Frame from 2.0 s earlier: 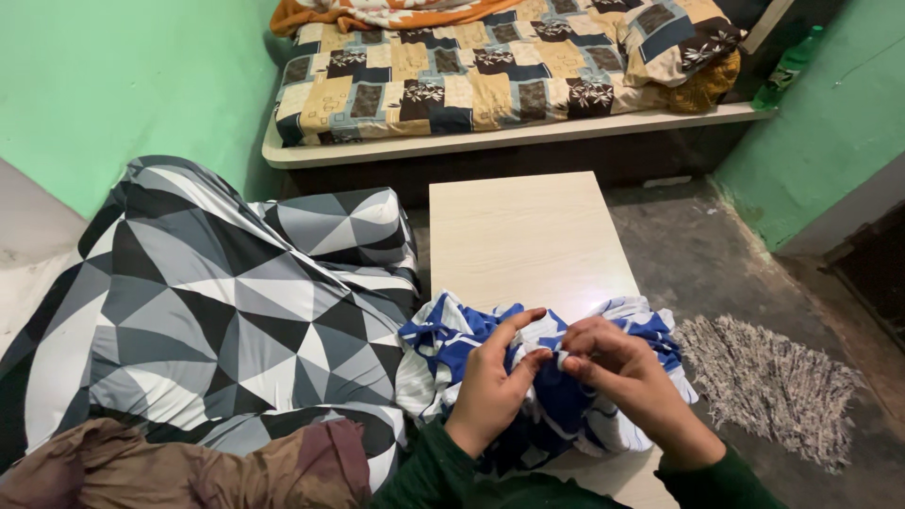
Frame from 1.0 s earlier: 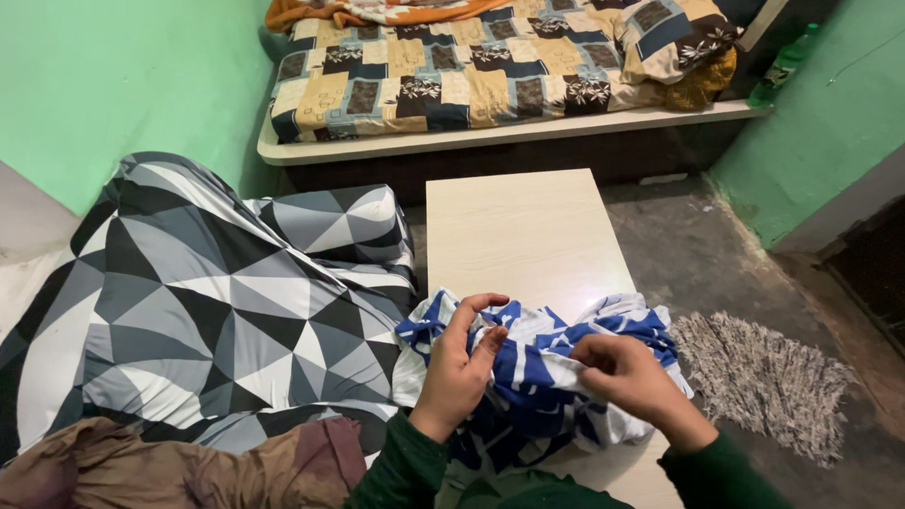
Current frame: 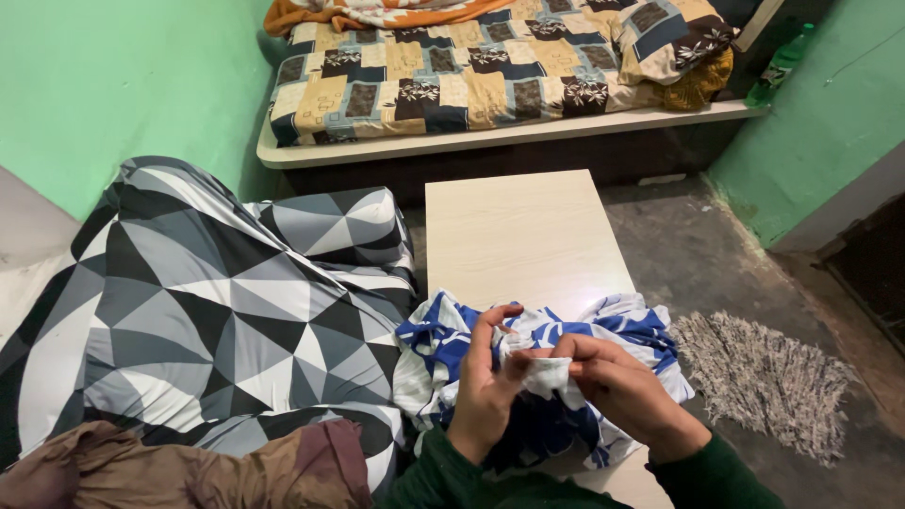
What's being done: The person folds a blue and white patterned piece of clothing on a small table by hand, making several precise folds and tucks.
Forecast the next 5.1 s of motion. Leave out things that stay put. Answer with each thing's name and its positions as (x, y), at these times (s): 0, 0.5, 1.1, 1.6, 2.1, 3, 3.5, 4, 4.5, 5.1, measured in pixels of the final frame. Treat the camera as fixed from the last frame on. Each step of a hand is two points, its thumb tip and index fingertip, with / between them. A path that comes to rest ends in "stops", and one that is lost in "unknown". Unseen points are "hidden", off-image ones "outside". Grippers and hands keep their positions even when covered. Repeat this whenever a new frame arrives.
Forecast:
left hand: (523, 344)/(516, 311) (534, 347)/(528, 320) (503, 327)/(499, 294) (508, 340)/(514, 299) (488, 328)/(493, 301) (549, 367)/(557, 336) (481, 311)/(485, 292) (522, 328)/(525, 314) (551, 360)/(558, 337) (500, 305)/(480, 307)
right hand: (573, 366)/(567, 376) (577, 358)/(571, 360) (576, 357)/(580, 353) (587, 347)/(594, 333) (583, 365)/(579, 364) (566, 381)/(560, 353) (578, 368)/(586, 374) (574, 375)/(568, 375) (579, 367)/(573, 345) (609, 337)/(610, 336)

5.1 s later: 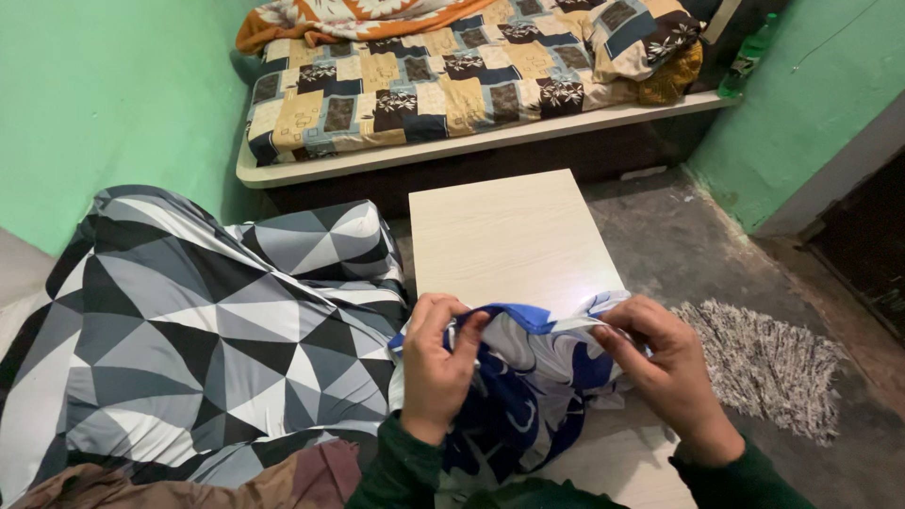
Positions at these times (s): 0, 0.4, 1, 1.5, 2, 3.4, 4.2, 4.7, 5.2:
blue and white patterned cloth: (526, 387) (533, 381) (535, 390) (523, 385) (542, 394) (537, 392) (542, 400) (527, 391) (533, 389)
left hand: (485, 310)/(467, 313) (573, 380)/(538, 333) (520, 335)/(521, 329) (468, 315)/(462, 316) (537, 371)/(530, 358) (534, 360)/(534, 336) (558, 376)/(551, 356) (473, 326)/(468, 342) (514, 359)/(497, 360)
right hand: (597, 334)/(598, 333) (555, 358)/(556, 349) (578, 342)/(569, 329) (593, 319)/(595, 330) (546, 364)/(538, 347) (549, 352)/(540, 343) (555, 358)/(547, 350) (579, 356)/(575, 349) (564, 364)/(564, 356)

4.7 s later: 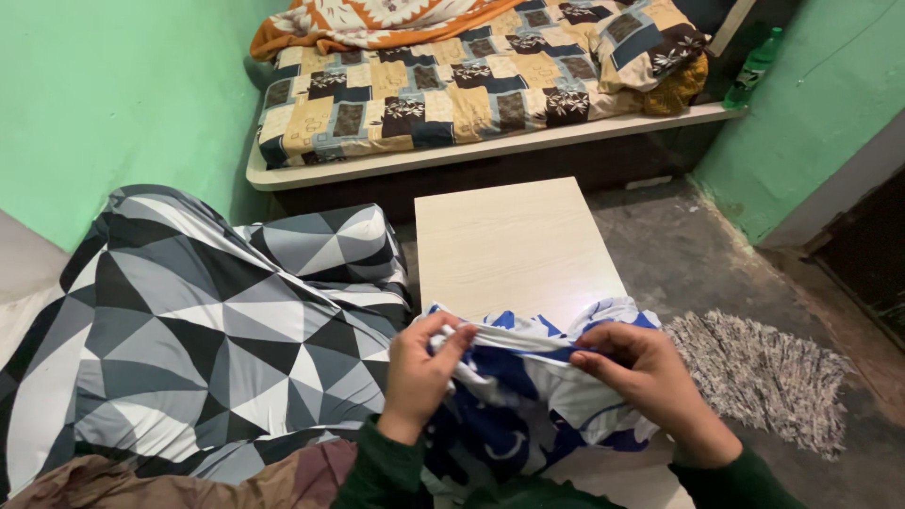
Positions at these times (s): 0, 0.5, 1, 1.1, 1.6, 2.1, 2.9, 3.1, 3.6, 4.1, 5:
blue and white patterned cloth: (526, 393) (532, 391) (537, 397) (534, 394) (527, 386) (532, 361) (546, 382) (561, 382) (555, 374) (540, 377) (556, 387)
left hand: (474, 328)/(469, 343) (513, 360)/(497, 361) (527, 371)/(533, 355) (521, 370)/(525, 358) (496, 347)/(494, 339) (570, 400)/(570, 388) (547, 312)/(549, 329) (571, 330)/(562, 347) (564, 378)/(555, 351) (518, 332)/(530, 334) (580, 350)/(595, 353)
right hand: (578, 360)/(575, 353) (564, 367)/(563, 360) (545, 378)/(541, 360) (545, 377)/(547, 360) (567, 378)/(569, 367) (625, 310)/(619, 293) (568, 367)/(563, 323) (565, 387)/(571, 323) (604, 359)/(607, 327) (567, 399)/(560, 348) (614, 383)/(606, 328)

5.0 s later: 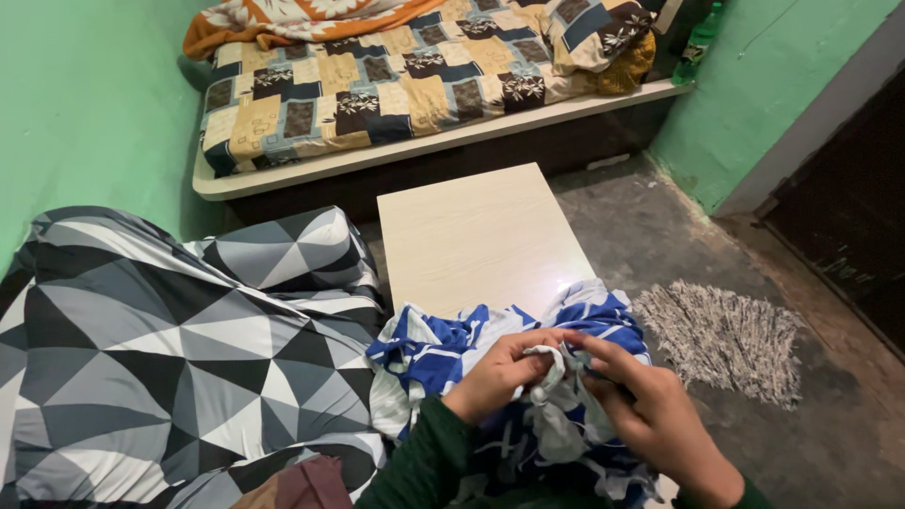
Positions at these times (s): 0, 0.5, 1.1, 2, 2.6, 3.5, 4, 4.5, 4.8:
blue and white patterned cloth: (529, 396) (520, 383) (527, 393) (527, 389) (513, 382) (511, 360) (510, 354) (518, 350) (519, 351)
left hand: (550, 354)/(565, 356) (577, 398)/(583, 389) (540, 369)/(562, 353) (512, 364)/(531, 348) (536, 381)/(563, 367) (544, 397)/(549, 377) (557, 401)/(548, 386) (553, 396)/(546, 378) (546, 392)/(550, 379)
right hand: (586, 385)/(574, 329) (599, 381)/(584, 346) (611, 385)/(586, 360) (626, 344)/(629, 303) (584, 389)/(565, 356) (586, 378)/(578, 358) (582, 379)/(576, 360) (586, 387)/(581, 365) (576, 385)/(576, 362)

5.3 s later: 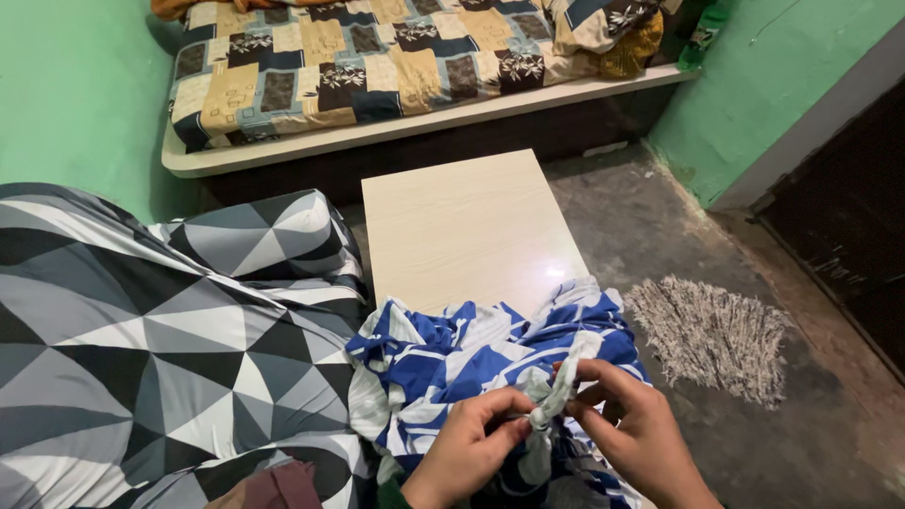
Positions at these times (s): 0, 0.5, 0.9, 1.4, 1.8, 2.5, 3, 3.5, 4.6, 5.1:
blue and white patterned cloth: (501, 387) (499, 388) (508, 393) (510, 427) (498, 419) (531, 405) (609, 414) (650, 419) (627, 427) (586, 423)
left hand: (528, 424)/(534, 421) (541, 432)/(547, 419) (550, 446)/(550, 439) (565, 451)/(574, 440) (565, 478)/(574, 464) (607, 491)/(616, 473) (684, 444)/(687, 424) (750, 458)/(745, 447) (678, 401)/(685, 384) (598, 372)/(596, 354)
right hand: (577, 409)/(569, 374) (569, 405)/(565, 358) (568, 431)/(561, 401) (583, 453)/(581, 424) (603, 434)/(615, 411) (645, 460)/(634, 456) (747, 427)/(734, 382) (799, 403)/(770, 353) (710, 411)/(705, 364) (646, 390)/(677, 330)

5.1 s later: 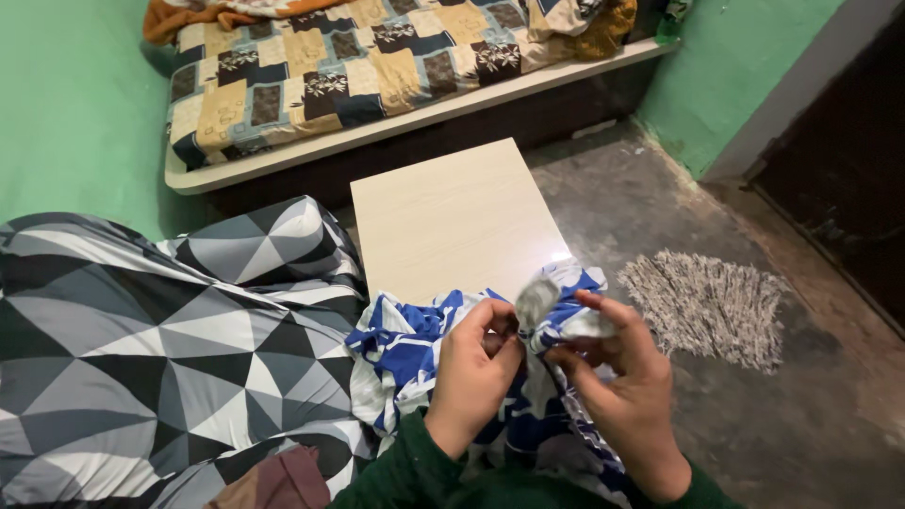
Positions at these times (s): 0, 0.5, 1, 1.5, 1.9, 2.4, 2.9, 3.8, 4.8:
blue and white patterned cloth: (509, 382) (503, 381) (493, 380) (439, 357) (447, 346) (459, 383) (479, 391) (478, 383) (489, 388)
left hand: (522, 338)/(521, 322) (500, 309)/(500, 300) (467, 298)/(474, 279) (316, 250)/(332, 245) (356, 242)/(367, 235) (422, 278)/(428, 266) (457, 328)/(476, 276) (438, 323)/(439, 304) (459, 299)/(459, 284)
right hand: (559, 350)/(583, 295) (534, 369)/(530, 302) (449, 348)/(427, 319) (453, 297)/(431, 281) (535, 220)/(496, 249) (458, 341)/(455, 266) (474, 329)/(476, 295) (504, 311)/(496, 291) (574, 258)/(553, 259)

